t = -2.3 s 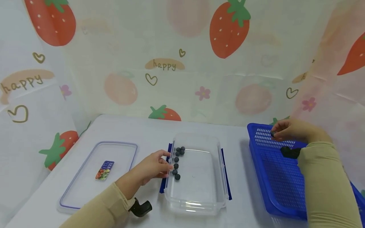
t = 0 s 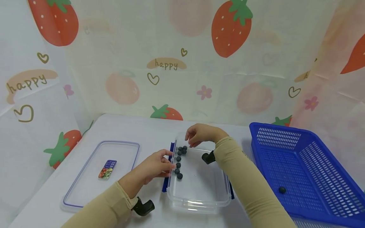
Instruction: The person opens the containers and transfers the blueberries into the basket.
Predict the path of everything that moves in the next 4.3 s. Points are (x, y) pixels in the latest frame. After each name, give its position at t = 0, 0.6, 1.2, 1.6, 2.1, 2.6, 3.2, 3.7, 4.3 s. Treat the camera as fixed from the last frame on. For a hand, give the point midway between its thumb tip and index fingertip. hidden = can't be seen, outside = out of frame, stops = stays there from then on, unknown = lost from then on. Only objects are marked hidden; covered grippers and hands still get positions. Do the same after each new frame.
blueberry: (184, 151) (184, 151) (184, 155) (184, 158) (184, 150) (199, 134) (248, 128) (271, 141) hidden
right hand: (185, 140) (184, 148) (183, 153) (182, 156) (183, 148) (197, 134) (241, 129) (263, 141) (265, 141)

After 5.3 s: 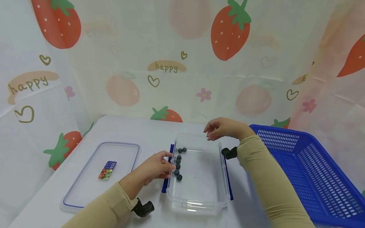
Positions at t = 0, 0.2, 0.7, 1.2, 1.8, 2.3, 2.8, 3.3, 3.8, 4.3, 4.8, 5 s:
blueberry: (184, 149) (184, 149) (184, 149) (184, 149) (183, 157) (184, 159) (184, 160) (185, 154) (207, 135) (251, 131) (267, 141) (270, 145)
right hand: (203, 133) (194, 138) (184, 147) (185, 151) (182, 155) (182, 156) (183, 157) (183, 152) (205, 135) (244, 132) (260, 141) (262, 144)

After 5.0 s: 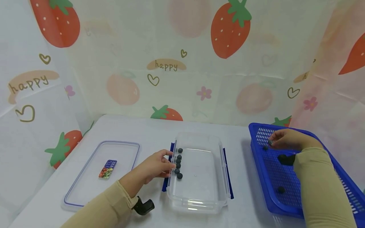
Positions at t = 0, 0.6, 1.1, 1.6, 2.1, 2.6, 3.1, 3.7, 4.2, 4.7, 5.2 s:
blueberry: (180, 150) (180, 150) (180, 150) (180, 150) (180, 150) (180, 150) (180, 150) (180, 153) (181, 154) (183, 152) (193, 136)
right hand: (263, 142) (261, 140) (234, 127) (199, 131) (182, 145) (181, 150) (180, 150) (178, 152) (179, 152) (181, 151) (191, 136)

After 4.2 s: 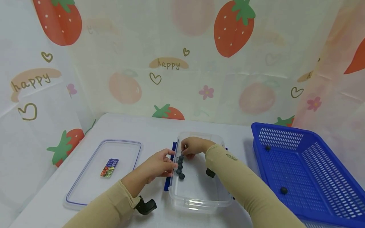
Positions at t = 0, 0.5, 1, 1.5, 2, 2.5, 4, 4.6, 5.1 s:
blueberry: (183, 153) (185, 152) (195, 135) (236, 128) (268, 137) hidden hidden hidden hidden
right hand: (181, 151) (183, 150) (193, 136) (231, 130) (260, 137) (261, 139) (187, 142) (181, 151) (181, 156)

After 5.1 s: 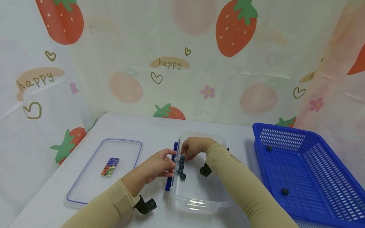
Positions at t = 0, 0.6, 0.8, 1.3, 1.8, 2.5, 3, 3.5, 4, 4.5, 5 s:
blueberry: (182, 158) (182, 151) (182, 150) (187, 137) (216, 124) (268, 130) (275, 142) hidden hidden hidden hidden
right hand: (182, 155) (180, 150) (180, 148) (185, 137) (212, 125) (260, 131) (267, 141) (266, 141) (248, 126) (206, 130) (187, 140)

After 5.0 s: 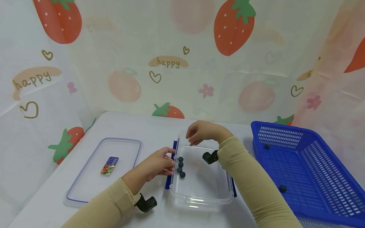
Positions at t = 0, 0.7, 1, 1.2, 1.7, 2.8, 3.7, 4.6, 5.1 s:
blueberry: (181, 159) (181, 159) (181, 159) (181, 158) (182, 151) (212, 132) (265, 141) hidden hidden
right hand: (186, 139) (180, 149) (181, 152) (181, 152) (179, 149) (208, 131) (256, 139) (257, 145) (241, 130)

